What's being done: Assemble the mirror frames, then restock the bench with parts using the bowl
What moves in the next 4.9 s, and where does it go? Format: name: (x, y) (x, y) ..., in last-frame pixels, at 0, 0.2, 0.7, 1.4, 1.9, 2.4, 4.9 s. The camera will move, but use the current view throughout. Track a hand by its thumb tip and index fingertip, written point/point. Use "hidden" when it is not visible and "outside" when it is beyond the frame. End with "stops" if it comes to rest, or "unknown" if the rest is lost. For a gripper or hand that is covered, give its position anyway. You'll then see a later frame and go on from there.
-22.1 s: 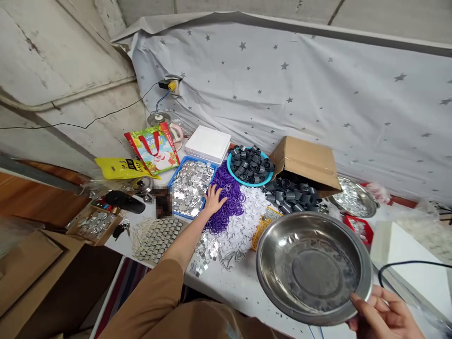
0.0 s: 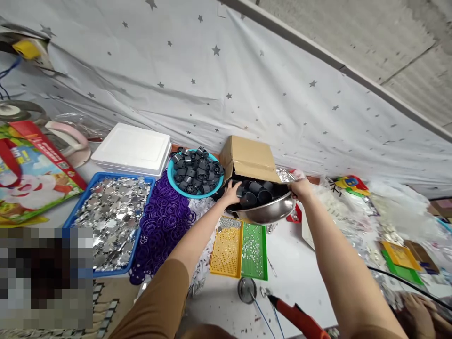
stainless steel bowl: (263, 204) (264, 203) (268, 201) (274, 207) (277, 208) (288, 220) hidden
bunch of black plastic tubes: (257, 194) (257, 192) (257, 190) (254, 199) (242, 192) (246, 198) hidden
left hand: (249, 201)/(240, 183) (243, 180)/(233, 176) (248, 196)/(249, 181) unknown
right hand: (289, 187)/(290, 184) (288, 187)/(289, 185) (291, 187)/(291, 184) (298, 197)/(302, 189) (301, 200)/(309, 191) (323, 216)/(331, 208) unknown

